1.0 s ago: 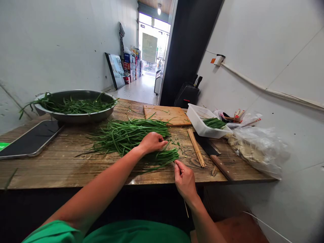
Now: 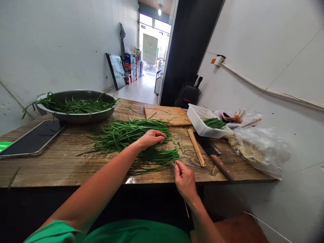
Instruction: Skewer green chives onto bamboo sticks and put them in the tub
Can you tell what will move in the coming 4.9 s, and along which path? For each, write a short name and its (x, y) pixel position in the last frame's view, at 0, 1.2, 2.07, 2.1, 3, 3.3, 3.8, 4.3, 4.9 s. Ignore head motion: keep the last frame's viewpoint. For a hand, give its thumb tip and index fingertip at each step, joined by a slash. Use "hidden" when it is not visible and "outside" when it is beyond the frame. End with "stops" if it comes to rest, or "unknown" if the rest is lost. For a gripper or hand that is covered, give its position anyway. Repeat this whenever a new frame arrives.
left hand: (165, 139)/(167, 138) (167, 139)/(167, 141) (167, 140)/(168, 142) (167, 140)/(168, 142) (168, 142)/(169, 144) (169, 150)/(172, 151) (163, 145)/(161, 145) (163, 145)/(161, 147) (162, 140)/(164, 141)

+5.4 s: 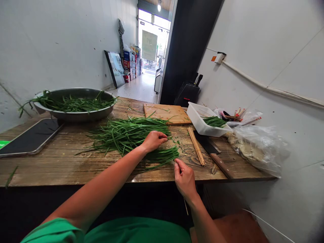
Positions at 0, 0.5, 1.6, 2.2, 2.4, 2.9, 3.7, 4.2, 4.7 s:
left hand: (167, 140)/(167, 140) (167, 138)/(168, 139) (163, 138)/(162, 139) (162, 138)/(160, 140) (164, 138)/(163, 138) (167, 138)/(167, 139) (170, 147)/(171, 148) (160, 141)/(160, 141) (159, 142)/(159, 143)

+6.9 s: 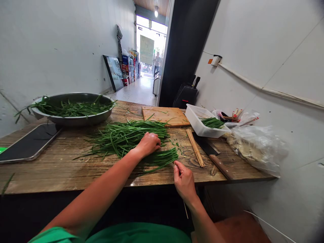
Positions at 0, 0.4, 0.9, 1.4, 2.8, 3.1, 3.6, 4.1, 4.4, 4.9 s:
left hand: (162, 145)/(160, 146) (163, 141)/(164, 142) (164, 142)/(167, 142) (165, 143)/(168, 142) (158, 145)/(157, 148) (162, 142)/(161, 143) (165, 141)/(167, 141) stops

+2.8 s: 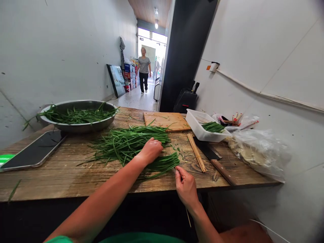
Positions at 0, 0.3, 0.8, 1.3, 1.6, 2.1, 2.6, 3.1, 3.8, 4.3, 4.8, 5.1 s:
left hand: (160, 150)/(159, 153) (164, 147)/(163, 148) (166, 146)/(168, 146) (167, 145)/(169, 145) (167, 145)/(169, 145) (167, 146)/(170, 146) (171, 153)/(173, 155) (160, 148)/(159, 151) (161, 148)/(160, 149) (165, 146)/(165, 147) (167, 146)/(169, 146) (167, 146)/(169, 145)

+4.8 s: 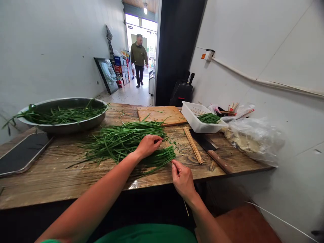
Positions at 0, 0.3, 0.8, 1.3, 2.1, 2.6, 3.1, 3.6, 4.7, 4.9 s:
left hand: (162, 141)/(163, 141) (161, 141)/(164, 140) (161, 141)/(164, 140) (161, 143)/(165, 142) (156, 142)/(155, 145) (155, 141)/(153, 145) (160, 142)/(161, 142) (161, 139)/(161, 143) (163, 141)/(164, 141) (163, 141)/(164, 142)

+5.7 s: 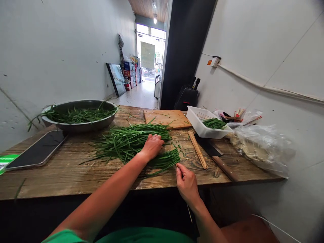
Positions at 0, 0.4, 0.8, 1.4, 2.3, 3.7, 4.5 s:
left hand: (162, 147)/(163, 147) (165, 144)/(166, 143) (167, 145)/(168, 145) (166, 144)/(167, 143) (167, 144)/(169, 145) (167, 142)/(166, 142) (168, 141)/(169, 140)

